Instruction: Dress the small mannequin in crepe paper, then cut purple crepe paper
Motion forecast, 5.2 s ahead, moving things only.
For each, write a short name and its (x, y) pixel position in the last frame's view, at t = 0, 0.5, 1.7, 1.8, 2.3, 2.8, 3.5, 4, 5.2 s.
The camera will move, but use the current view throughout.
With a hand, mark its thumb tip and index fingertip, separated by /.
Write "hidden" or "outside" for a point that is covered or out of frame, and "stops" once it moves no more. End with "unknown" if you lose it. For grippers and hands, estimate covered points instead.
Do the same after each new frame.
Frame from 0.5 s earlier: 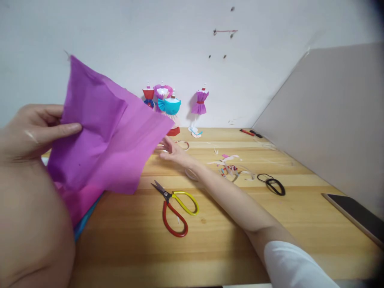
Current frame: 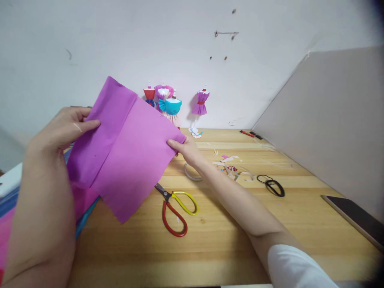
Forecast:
purple crepe paper sheet: (123, 148) (142, 147) (191, 168) (191, 160) (179, 139) (185, 143) (177, 123) (173, 125) (185, 116)
left hand: (102, 124)/(105, 118) (116, 123)/(117, 124) unknown
right hand: (166, 141)/(171, 146) (176, 133)/(179, 135) (200, 119)/(192, 126) (202, 118)/(195, 122) (206, 113)/(206, 114) (210, 110)/(205, 113) (194, 123)/(197, 124) (192, 124)/(194, 123) (181, 136)/(176, 134)

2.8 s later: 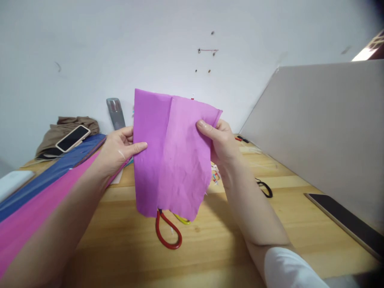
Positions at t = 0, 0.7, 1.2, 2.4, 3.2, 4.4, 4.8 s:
purple crepe paper sheet: (174, 152) (166, 134) (162, 135) (172, 127) (167, 140) (150, 168) (158, 163)
left hand: (151, 145)/(149, 131) (144, 136)/(135, 131) (140, 135)/(136, 128) (162, 151)/(160, 146) (159, 144)/(150, 119) (147, 162)/(144, 166) (135, 176)/(128, 174)
right hand: (193, 121)/(191, 123) (181, 133)/(185, 134) (179, 134)/(182, 133) (168, 147)/(165, 144) (170, 137)/(169, 126) (179, 148)/(180, 146) (183, 146)/(186, 146)

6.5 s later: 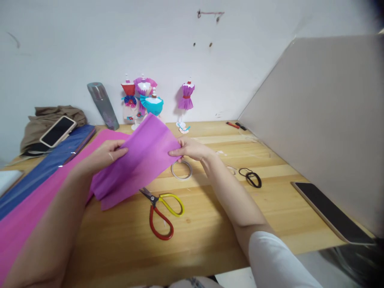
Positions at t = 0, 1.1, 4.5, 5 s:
purple crepe paper sheet: (138, 160) (150, 174) (149, 191) (150, 176)
scissors with red and yellow handles: (161, 208) (161, 208) (161, 208) (152, 207)
right hand: (168, 158)/(171, 156) (162, 148)/(163, 148) unknown

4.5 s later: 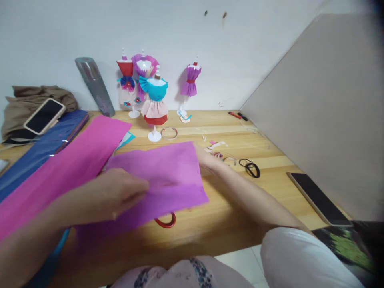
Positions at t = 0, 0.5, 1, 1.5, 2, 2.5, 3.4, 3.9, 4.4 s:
purple crepe paper sheet: (153, 182) (153, 166) (153, 153) (156, 164) (138, 140) (139, 147) (154, 160) (153, 162) (154, 177)
scissors with red and yellow handles: (165, 219) (156, 198) (195, 181) (194, 177) (197, 166) stops

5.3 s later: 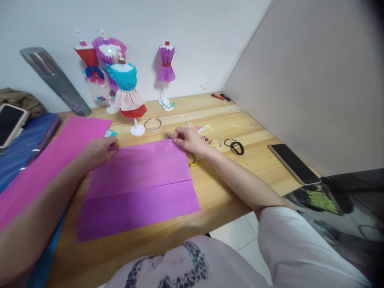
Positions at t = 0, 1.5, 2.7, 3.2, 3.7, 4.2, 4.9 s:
purple crepe paper sheet: (142, 186) (145, 172) (147, 196) (143, 184) (139, 181) (136, 176) (143, 171)
right hand: (174, 141)/(174, 142) (179, 128)/(179, 127) (189, 171)/(190, 167) (181, 158)/(188, 159) (179, 160)/(183, 160) (176, 167)/(178, 161) (171, 159)/(178, 156)

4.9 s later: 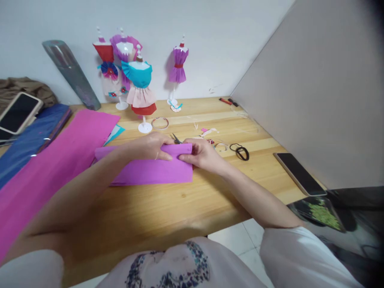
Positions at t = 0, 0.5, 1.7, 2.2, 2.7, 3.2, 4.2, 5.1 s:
purple crepe paper sheet: (150, 166) (152, 152) (153, 150) (153, 149) (153, 149) (153, 150) stops
scissors with red and yellow handles: (178, 140) (192, 154) (199, 146) (197, 151) (193, 148) stops
left hand: (171, 159)/(172, 153) (165, 138)/(159, 139) (165, 138)/(164, 136) (166, 135)/(167, 133) (165, 136)/(166, 131) (165, 137)/(167, 132) (165, 137)/(167, 132) (166, 138)/(165, 138)
right hand: (179, 157)/(186, 155) (189, 156)/(186, 151) (196, 155)/(191, 148) (188, 161)/(192, 155) (186, 157)/(188, 150) (185, 159)/(187, 151) (183, 156)/(188, 152) (180, 153)/(189, 151)

